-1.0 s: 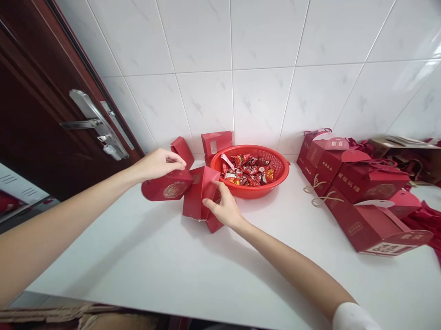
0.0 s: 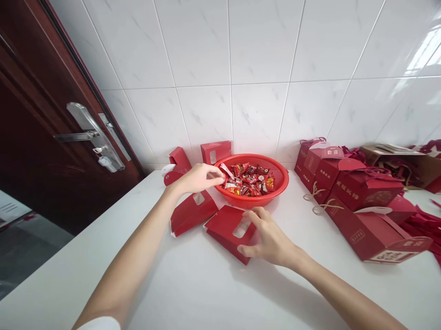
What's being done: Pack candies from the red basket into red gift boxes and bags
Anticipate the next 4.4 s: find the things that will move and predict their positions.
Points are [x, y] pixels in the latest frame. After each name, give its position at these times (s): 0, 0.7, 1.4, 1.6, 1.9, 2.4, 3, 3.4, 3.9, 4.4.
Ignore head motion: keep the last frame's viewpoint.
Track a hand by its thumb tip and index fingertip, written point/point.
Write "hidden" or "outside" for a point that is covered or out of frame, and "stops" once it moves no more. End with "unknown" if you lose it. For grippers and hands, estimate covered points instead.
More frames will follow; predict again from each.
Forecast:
red gift bag with window: [232, 232] [254, 229] [242, 219] [246, 222] [248, 224] [243, 221] stops
bunch of red and yellow wrapped candies: [269, 183] [269, 183] [269, 183] [269, 183] [269, 183] [262, 171] [269, 162] [269, 163] [266, 166] [264, 172]
left hand: [224, 181]/[223, 184] [245, 197]/[237, 204] [252, 196]/[235, 206] [256, 200]/[241, 208] [260, 197]/[249, 208] [253, 181]/[252, 187] [246, 201]/[247, 183] [246, 197]/[242, 196] [243, 197]/[239, 180] unknown
right hand: [242, 248]/[240, 226] [266, 267]/[269, 238] [253, 223]/[259, 230] [274, 200]/[276, 212] [268, 168]/[268, 172] [263, 179]/[258, 171] [268, 166]/[270, 158] [268, 167]/[270, 159] [266, 171]/[267, 161] [267, 177]/[263, 167]

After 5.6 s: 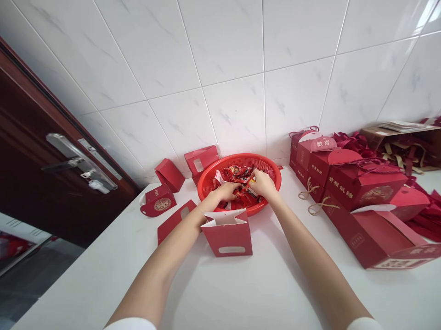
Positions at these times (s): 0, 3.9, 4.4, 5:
left hand: [234, 197]/[242, 185] [236, 200]/[240, 195] [235, 202]/[237, 199] [234, 207]/[237, 202]

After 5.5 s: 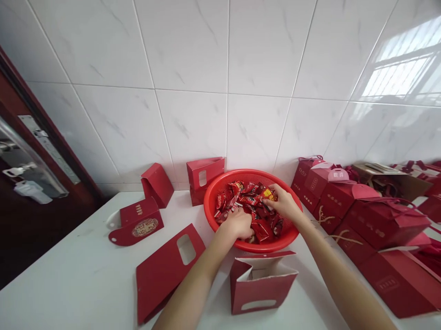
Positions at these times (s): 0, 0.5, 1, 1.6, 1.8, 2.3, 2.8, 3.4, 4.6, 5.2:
bunch of red and yellow wrapped candies: [268, 195] [278, 192] stops
left hand: [251, 232]/[248, 227] [254, 229]/[249, 230] [258, 213]/[253, 211] [256, 207]/[252, 202] [269, 199]/[262, 192] [259, 183]/[259, 188] [243, 214]/[243, 202] [238, 186]/[242, 182] [250, 201]/[252, 195] [263, 208]/[251, 203]
right hand: [266, 201]/[266, 191] [263, 213]/[255, 214] [267, 210]/[259, 209] [265, 199]/[261, 202] [267, 189]/[266, 194] [276, 184]/[277, 188] [268, 195]/[266, 195] [268, 195]/[267, 196] [271, 200]/[266, 200] [269, 216]/[267, 218]

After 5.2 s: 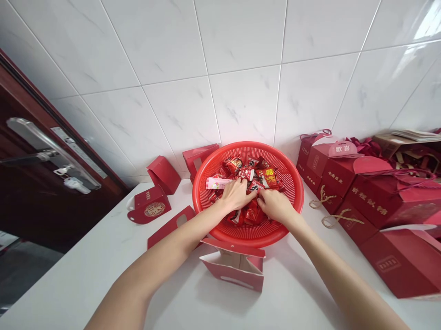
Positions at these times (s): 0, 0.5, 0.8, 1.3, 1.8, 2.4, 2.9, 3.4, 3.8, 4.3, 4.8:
red plastic basket: [248, 194] [247, 196] [244, 187] [245, 174] [248, 176] stops
bunch of red and yellow wrapped candies: [269, 175] [269, 175] [269, 175] [269, 175] [269, 175] [269, 175] [258, 179] [246, 183] [265, 174] [263, 175] [261, 177]
left hand: [255, 190]/[245, 186] [252, 194]/[249, 179] [249, 190]/[248, 179] [238, 169]/[238, 158] [243, 195]/[246, 198] [246, 206]/[247, 202] [238, 195]/[242, 183] [235, 187]/[233, 175] [245, 209]/[250, 208] [250, 202]/[251, 182] [244, 182]/[240, 184]
right hand: [260, 197]/[260, 199] [258, 199]/[259, 199] [255, 194]/[256, 195] [255, 181]/[254, 186] [258, 170]/[257, 178] [244, 184]/[242, 174] [247, 175]/[247, 179] [240, 186]/[241, 181] [262, 169]/[263, 168] [262, 171]/[262, 171] [260, 172]/[260, 173]

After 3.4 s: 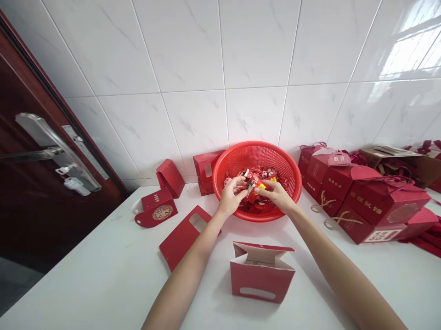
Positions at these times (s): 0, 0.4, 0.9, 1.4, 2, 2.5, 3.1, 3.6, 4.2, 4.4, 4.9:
bunch of red and yellow wrapped candies: [260, 185] [277, 178] [277, 179] [277, 180] [275, 181] [276, 180] [279, 181] [282, 182] [272, 184] [267, 186] [278, 181]
left hand: [247, 190]/[245, 179] [256, 211]/[260, 211] [259, 206]/[258, 187] [252, 187]/[248, 188] [247, 201]/[253, 199] [251, 205]/[256, 203] [253, 192]/[257, 184] [258, 210]/[267, 210] [254, 185]/[250, 184] [255, 185]/[251, 183] [259, 259]/[261, 264]
right hand: [255, 188]/[254, 184] [274, 173]/[274, 172] [274, 175]/[273, 175] [273, 176]/[271, 177] [269, 176]/[267, 177] [271, 175]/[269, 176] [277, 174]/[274, 174] [279, 175]/[276, 174] [269, 178]/[267, 177] [261, 187]/[259, 179] [274, 188]/[268, 176]

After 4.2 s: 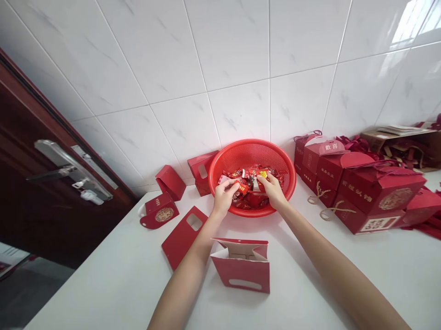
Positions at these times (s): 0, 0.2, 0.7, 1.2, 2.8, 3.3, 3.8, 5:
red gift bag with window: [243, 267] [243, 267] [243, 267] [247, 261] [257, 259] [258, 263] [260, 260] [258, 259]
bunch of red and yellow wrapped candies: [257, 182] [247, 184] [249, 179] [249, 213] [251, 258] hidden hidden hidden
left hand: [241, 183]/[239, 183] [240, 184]/[238, 181] [227, 255]/[232, 259] [239, 251]/[245, 225] [244, 263]/[254, 228] [246, 259]/[259, 230] [252, 274]/[264, 247] [250, 264]/[257, 254]
right hand: [255, 175]/[255, 174] [243, 185]/[244, 178] [247, 187]/[246, 175] [248, 222]/[255, 218] [261, 268]/[257, 273] [259, 250]/[251, 250] [258, 192]/[255, 196] [247, 199]/[245, 200]

